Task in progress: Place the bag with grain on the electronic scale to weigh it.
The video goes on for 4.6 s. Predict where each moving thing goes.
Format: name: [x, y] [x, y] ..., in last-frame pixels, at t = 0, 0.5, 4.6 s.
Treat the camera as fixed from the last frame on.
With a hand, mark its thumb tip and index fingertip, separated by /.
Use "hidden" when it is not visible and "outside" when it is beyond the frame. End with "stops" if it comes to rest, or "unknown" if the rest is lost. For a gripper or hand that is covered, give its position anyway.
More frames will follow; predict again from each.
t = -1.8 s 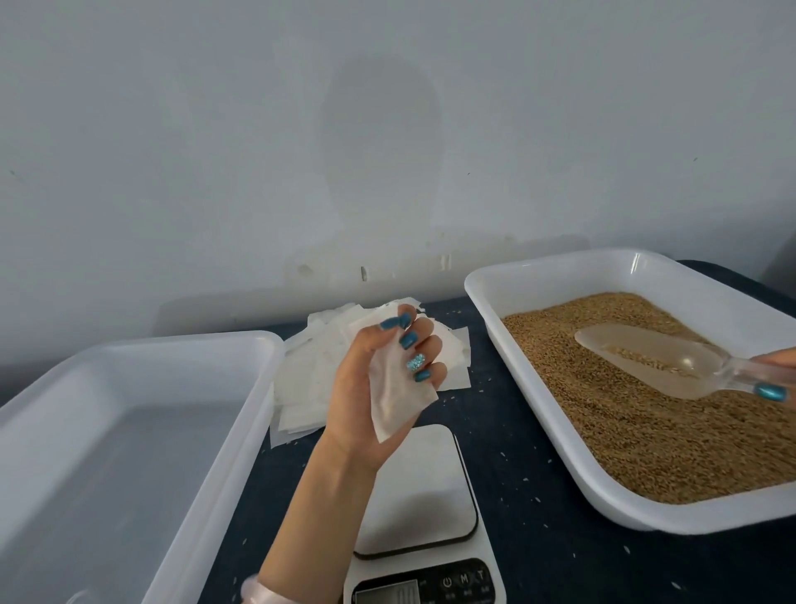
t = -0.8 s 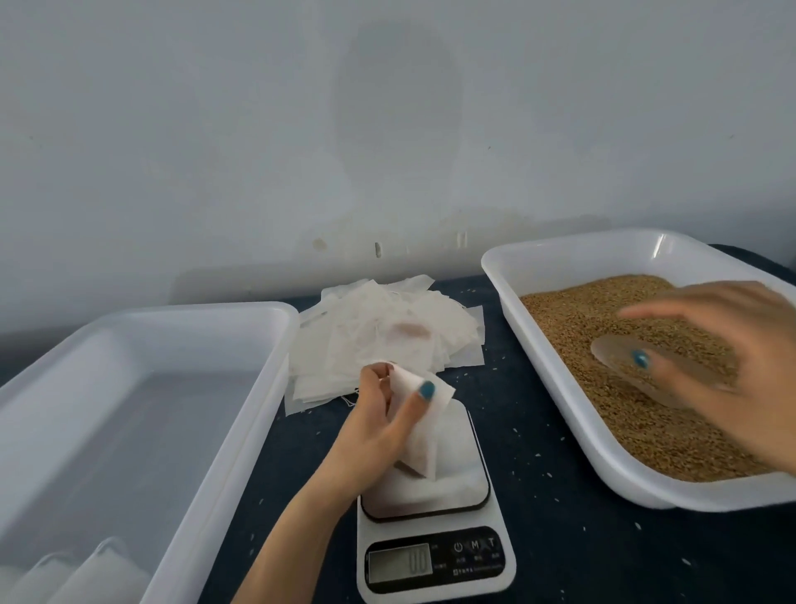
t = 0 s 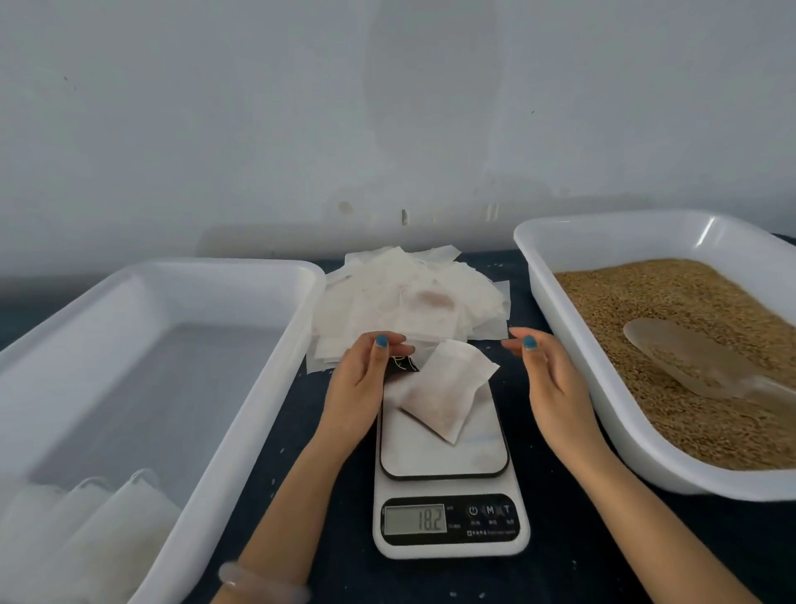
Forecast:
right hand: [528, 341]/[507, 330] [499, 351]/[485, 343] unknown

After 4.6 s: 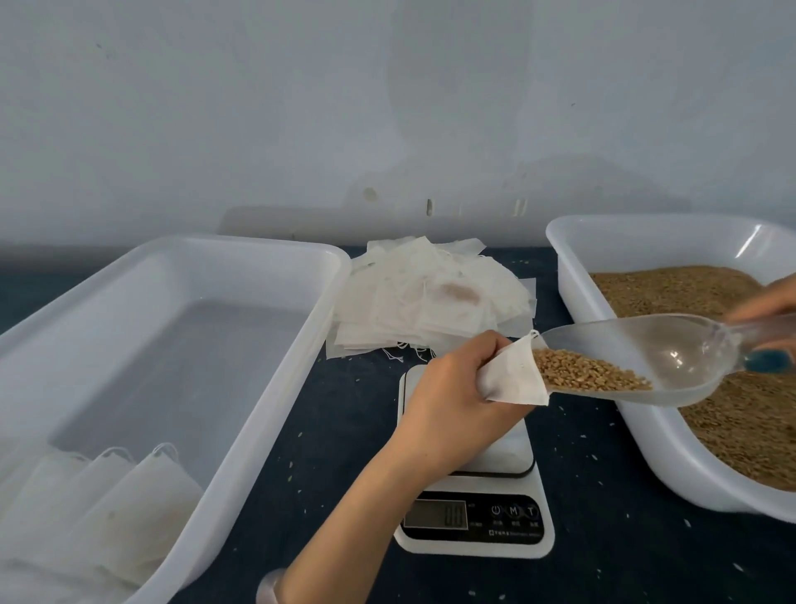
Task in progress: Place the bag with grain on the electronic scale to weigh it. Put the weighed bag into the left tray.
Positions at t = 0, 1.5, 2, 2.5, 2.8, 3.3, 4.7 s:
white drawstring filter bag: hidden hidden [444, 385] [468, 374] [479, 382] [493, 399] [112, 504]

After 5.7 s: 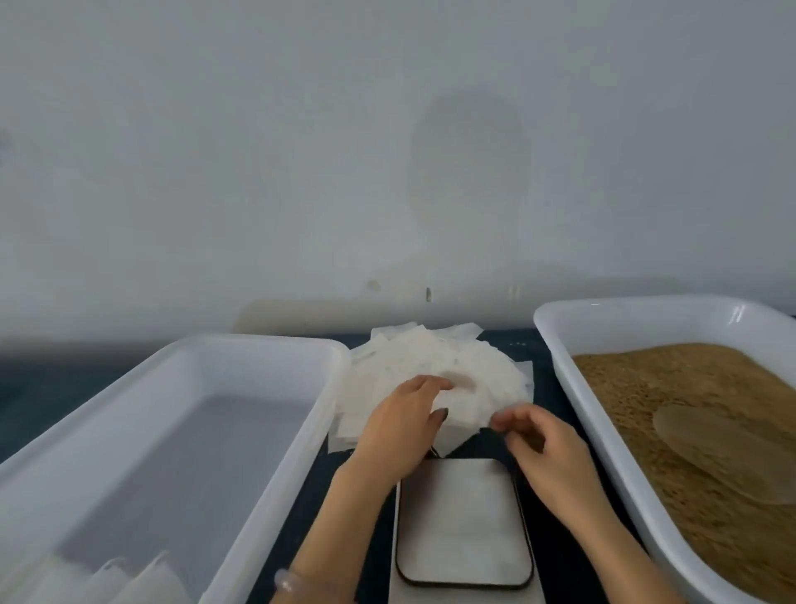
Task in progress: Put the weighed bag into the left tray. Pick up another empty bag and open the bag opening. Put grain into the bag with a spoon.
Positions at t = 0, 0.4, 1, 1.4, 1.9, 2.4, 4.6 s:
clear plastic scoop: [734, 455] [734, 455] [734, 455] [734, 455] [734, 455] [734, 455] outside
white drawstring filter bag: hidden [448, 395] [454, 389] [482, 405] [494, 412] [475, 416] [498, 443]
left hand: [443, 406]/[453, 378] [446, 394]/[447, 397] [441, 370]/[418, 387] [472, 386]/[471, 397] [493, 404]/[470, 355] [497, 431]/[481, 405] [533, 449]/[506, 440]
right hand: [507, 438]/[489, 425] [507, 446]/[492, 433] [497, 439]/[489, 429] [493, 415]/[499, 385] [512, 417]/[511, 412] [508, 392]/[504, 391] outside

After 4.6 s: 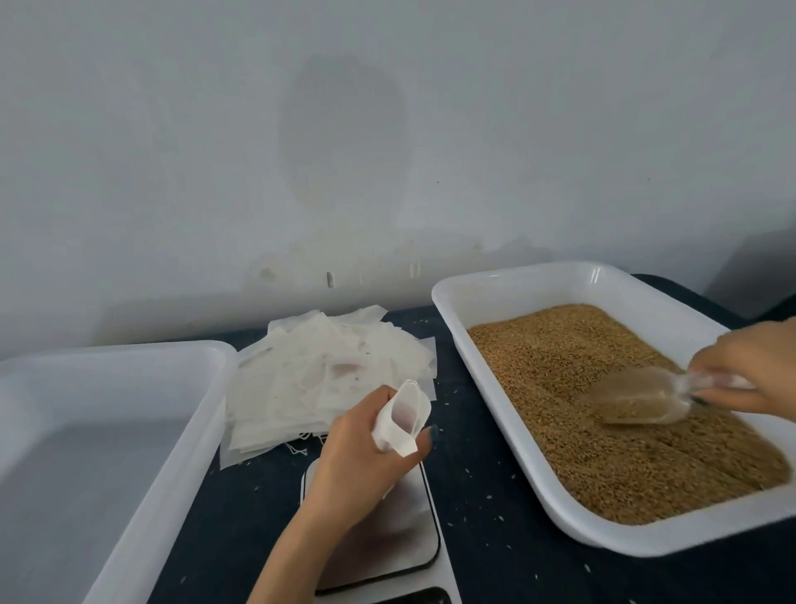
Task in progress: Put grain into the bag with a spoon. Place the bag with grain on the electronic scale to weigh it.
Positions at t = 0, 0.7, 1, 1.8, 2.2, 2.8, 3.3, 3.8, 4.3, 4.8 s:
clear plastic scoop: [657, 395] hidden hidden hidden hidden hidden hidden [544, 421] stops
white drawstring filter bag: [399, 426] hidden hidden hidden hidden hidden hidden hidden [391, 496] [396, 492]

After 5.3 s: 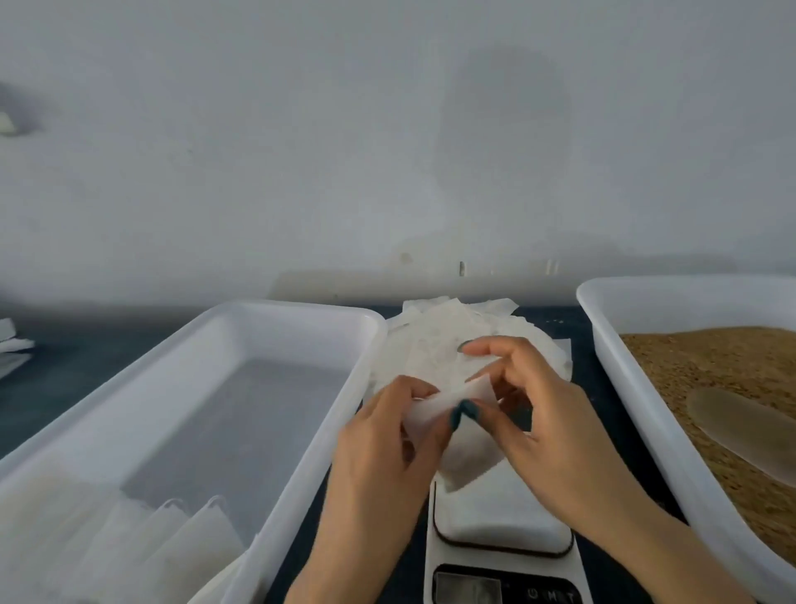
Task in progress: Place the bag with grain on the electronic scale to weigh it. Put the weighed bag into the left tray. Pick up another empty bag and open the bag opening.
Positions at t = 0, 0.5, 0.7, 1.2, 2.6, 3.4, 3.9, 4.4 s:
white drawstring filter bag: [460, 433] [205, 508] [200, 551] [188, 554] hidden hidden hidden hidden
white drawstring filter bag: hidden hidden hidden hidden [487, 381] [513, 407] [526, 391] [520, 408]
left hand: [453, 415]/[446, 414] [193, 475]/[174, 494] [179, 529]/[165, 547] outside/[121, 577] [486, 382]/[503, 353] [493, 411]/[525, 393] [540, 428]/[530, 339] [532, 435]/[521, 381]
right hand: [459, 403]/[461, 351] [204, 443]/[201, 434] [201, 489]/[201, 479] [209, 490]/[194, 485] [545, 429]/[525, 409] [543, 378]/[519, 394] [534, 386]/[519, 384] [512, 409]/[535, 405]

